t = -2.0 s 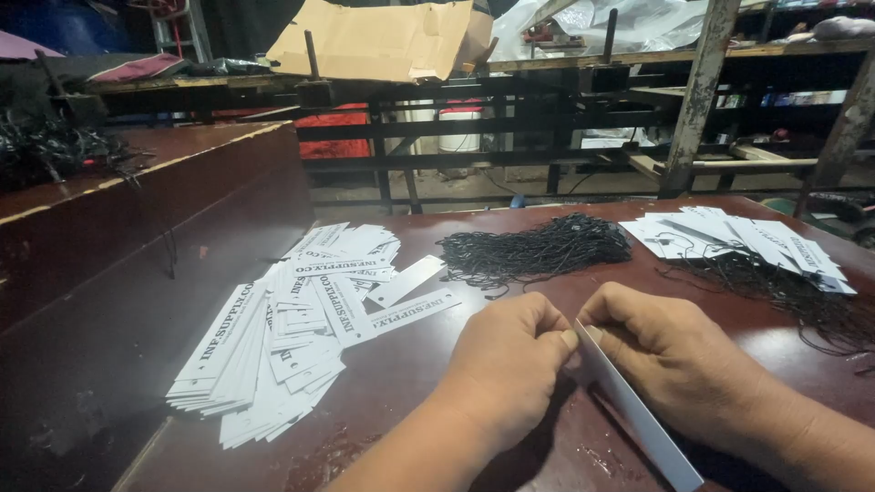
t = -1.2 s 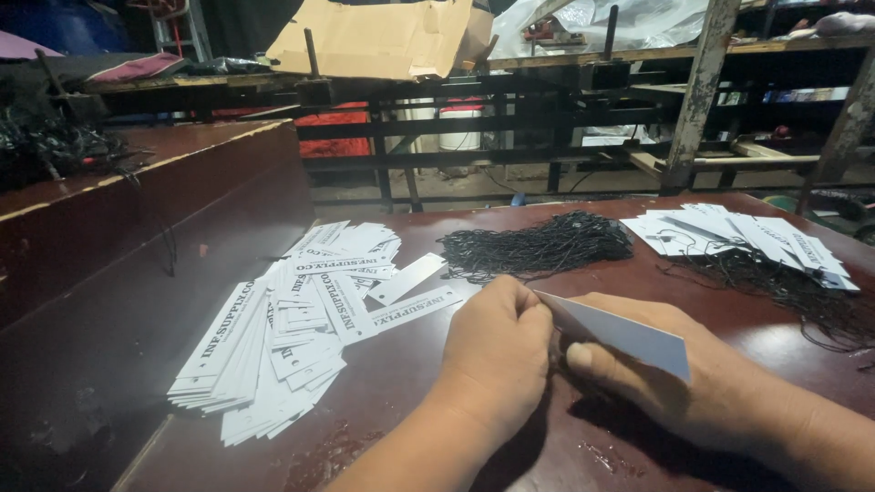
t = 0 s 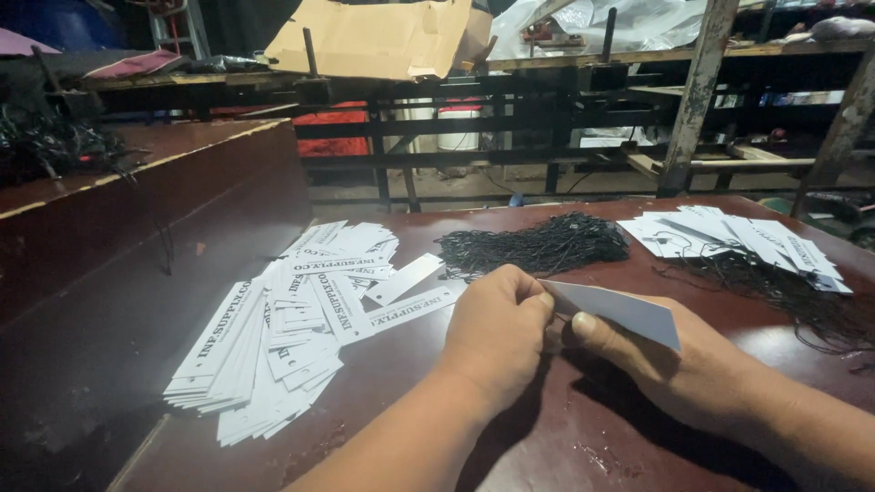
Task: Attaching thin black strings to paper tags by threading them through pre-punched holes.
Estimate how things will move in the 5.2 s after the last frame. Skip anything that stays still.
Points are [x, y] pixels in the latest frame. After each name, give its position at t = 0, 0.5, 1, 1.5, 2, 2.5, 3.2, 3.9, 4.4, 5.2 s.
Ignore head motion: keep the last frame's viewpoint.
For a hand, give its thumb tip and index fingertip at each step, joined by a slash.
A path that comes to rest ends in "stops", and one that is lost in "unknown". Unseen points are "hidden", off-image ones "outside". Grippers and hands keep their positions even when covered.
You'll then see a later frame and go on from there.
white paper tag: [615, 310] [617, 300] [711, 243] [714, 242] [705, 236] [682, 245] [664, 249] [701, 241] [735, 206] hidden
thin black string: hidden hidden [629, 263] [636, 266] [610, 287] [598, 288] [588, 297] [601, 286] [688, 263] hidden
left hand: [541, 301]/[544, 313] [534, 304]/[537, 315] [491, 286]/[500, 282] [464, 270]/[468, 263] [569, 275]/[541, 265] [622, 314]/[605, 325] [580, 307]/[574, 332] [563, 307]/[563, 316] [574, 317]/[574, 330] [524, 287]/[528, 302]
right hand: [573, 323]/[534, 293] [580, 313]/[579, 347] [680, 244]/[627, 286] [677, 247]/[627, 290] [657, 246]/[616, 290] [636, 259]/[596, 300] [622, 271]/[608, 318] [649, 281]/[675, 276] [716, 240]/[721, 229] [632, 265]/[616, 252]

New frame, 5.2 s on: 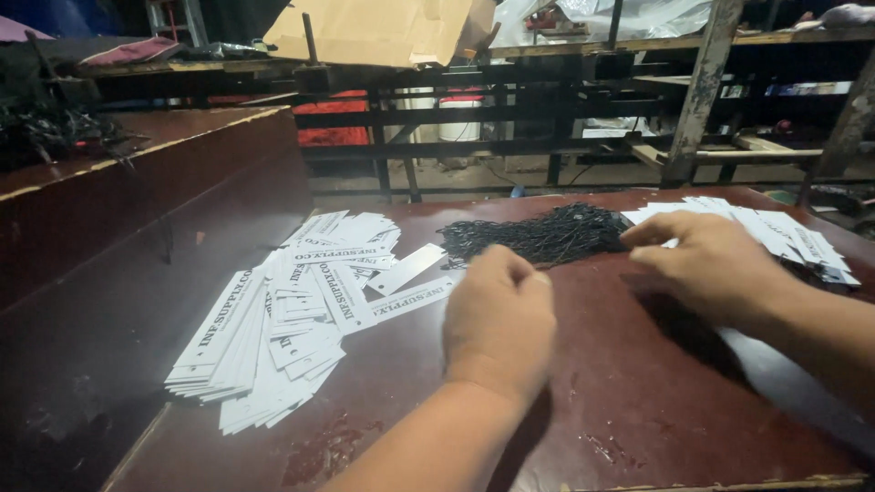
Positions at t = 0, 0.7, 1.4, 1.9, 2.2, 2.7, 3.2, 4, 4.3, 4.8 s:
thin black string: hidden hidden hidden hidden hidden hidden hidden [650, 313] [639, 307] [633, 301]
left hand: [532, 278]/[535, 293] [582, 308]/[522, 284] [581, 311]/[541, 297] [580, 311]/[540, 301] [591, 319]/[560, 281] [619, 342]/[591, 318] [623, 342]/[602, 310] [643, 341]/[593, 313] [634, 323]/[571, 288] [606, 309]/[539, 282]
right hand: [641, 257]/[625, 244] [633, 264]/[643, 242] [624, 261]/[638, 253] [642, 261]/[653, 265] [644, 273]/[659, 277] [649, 318]/[645, 324] [624, 348]/[610, 335] [683, 349]/[698, 341] [689, 356]/[699, 340] [687, 352]/[713, 338]

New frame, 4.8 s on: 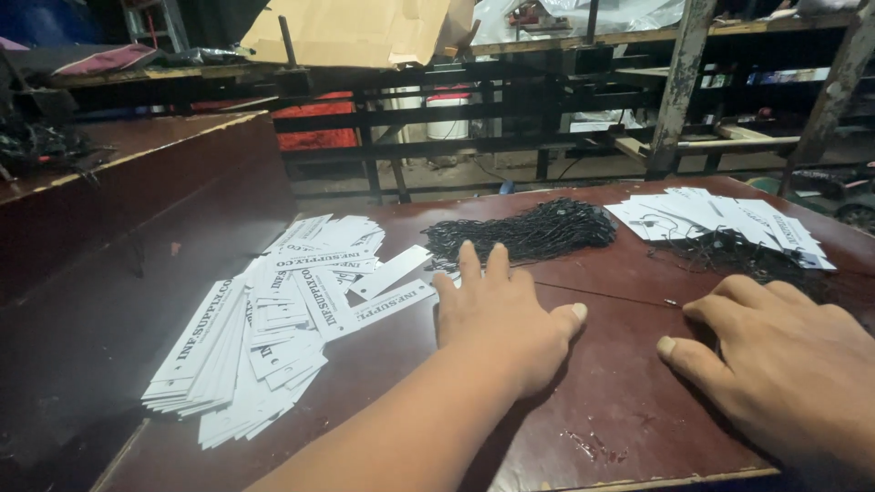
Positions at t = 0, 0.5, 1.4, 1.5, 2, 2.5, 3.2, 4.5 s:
thin black string: [608, 295] [601, 294] [566, 286] [566, 285] [565, 285] [567, 287] [565, 294] hidden
left hand: [580, 304]/[517, 280] [538, 300]/[509, 300] [483, 299]/[474, 305] [481, 301]/[472, 308] [461, 313]/[472, 312] [496, 293]/[477, 293] [512, 290]/[492, 299] [531, 280]/[520, 323]
right hand: [662, 343]/[688, 328] [663, 348]/[652, 334] [636, 312]/[648, 277] [637, 311]/[649, 279] [637, 313]/[647, 279] [637, 311]/[645, 279] [629, 325]/[620, 281] [536, 314]/[552, 325]

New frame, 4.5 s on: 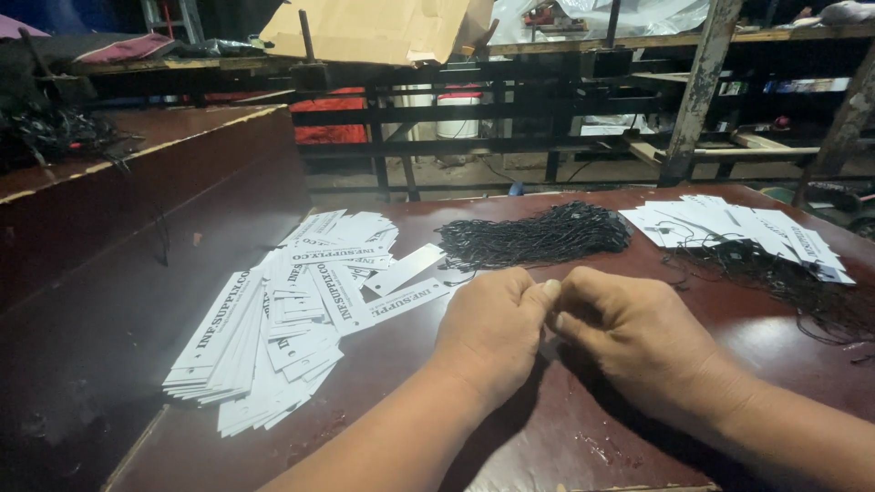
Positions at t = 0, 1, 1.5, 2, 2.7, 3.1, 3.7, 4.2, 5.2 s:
white paper tag: [330, 254] [352, 253] [431, 258] [537, 337] [547, 341] [554, 353] [601, 352] [604, 355] [596, 349]
thin black string: hidden [550, 303] [556, 291] [560, 288] hidden hidden hidden [559, 293] [534, 309]
left hand: [550, 285]/[537, 327] [328, 254]/[330, 237] [414, 288]/[430, 268] [539, 331]/[546, 294] [554, 319]/[578, 299] [552, 293]/[555, 311] [552, 283]/[548, 305] [533, 278]/[533, 296] [472, 309]/[478, 297]
right hand: [553, 319]/[568, 330] [554, 308]/[561, 329] [560, 296]/[565, 323] [565, 291]/[564, 313] [567, 295]/[575, 321] [564, 298]/[568, 324] [565, 298]/[558, 318] [568, 302]/[552, 307] [574, 332]/[580, 329]

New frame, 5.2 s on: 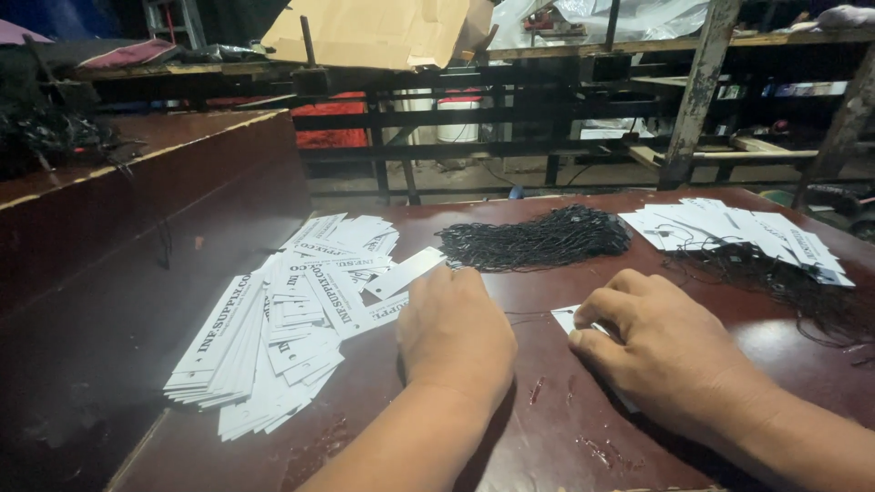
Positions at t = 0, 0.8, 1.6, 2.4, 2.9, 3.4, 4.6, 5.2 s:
white paper tag: [596, 353] [595, 326] [631, 310] [644, 305] [637, 301] [639, 298] [666, 291] [628, 308]
thin black string: [533, 313] [537, 311] [538, 307] [554, 306] [554, 309] [551, 307] [592, 285] [475, 313]
left hand: [472, 313]/[478, 301] [576, 352]/[506, 313] [535, 325]/[469, 314] [558, 345]/[508, 337] [556, 343]/[507, 337] [553, 343]/[506, 335] [563, 339]/[518, 279] [607, 306]/[593, 299]
right hand: [574, 335]/[580, 332] [597, 333]/[580, 323] [641, 309]/[645, 321] [652, 305]/[652, 296] [642, 299]/[649, 296] [634, 302]/[642, 302] [678, 279]/[665, 289] [647, 312]/[638, 295]

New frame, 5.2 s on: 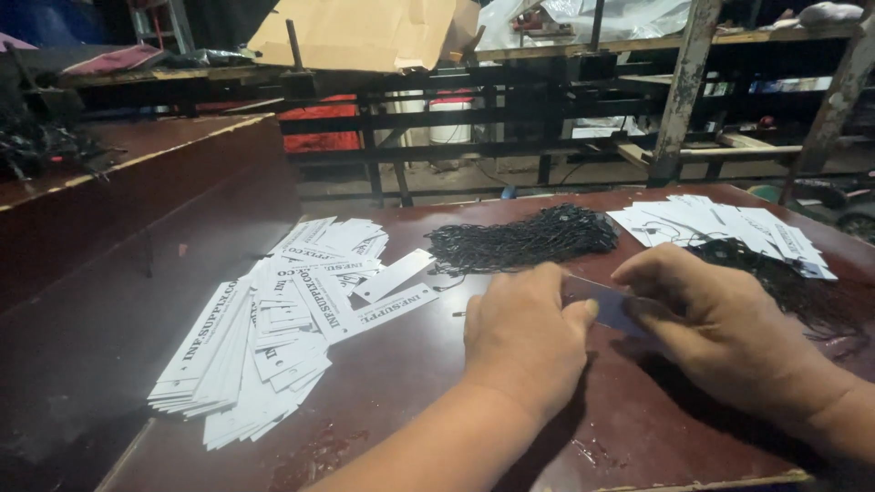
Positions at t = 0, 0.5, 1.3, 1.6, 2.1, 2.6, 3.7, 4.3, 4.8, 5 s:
white paper tag: [611, 306] [633, 291] [614, 320] [580, 267] [693, 237] [733, 212] [709, 222] [716, 219] [733, 208] [745, 201]
thin black string: [459, 314] [585, 281] [457, 309] [450, 301] [611, 322] [639, 314] [621, 296] [632, 281] [651, 277] [655, 274]
left hand: [589, 304]/[577, 298] [554, 293]/[560, 317] [594, 322]/[570, 324] [536, 283]/[535, 302] [590, 334]/[585, 332] [605, 336]/[569, 320] [652, 373]/[650, 341] [691, 365]/[695, 356] [571, 338]/[601, 335] [547, 321]/[569, 298]
right hand: [630, 309]/[620, 293] [649, 288]/[636, 274] [627, 313]/[607, 298] [644, 293]/[639, 264] [662, 266]/[633, 283] [696, 246]/[681, 249] [674, 260]/[664, 262] [673, 254]/[677, 258] [693, 255]/[692, 246] [709, 249]/[722, 247]

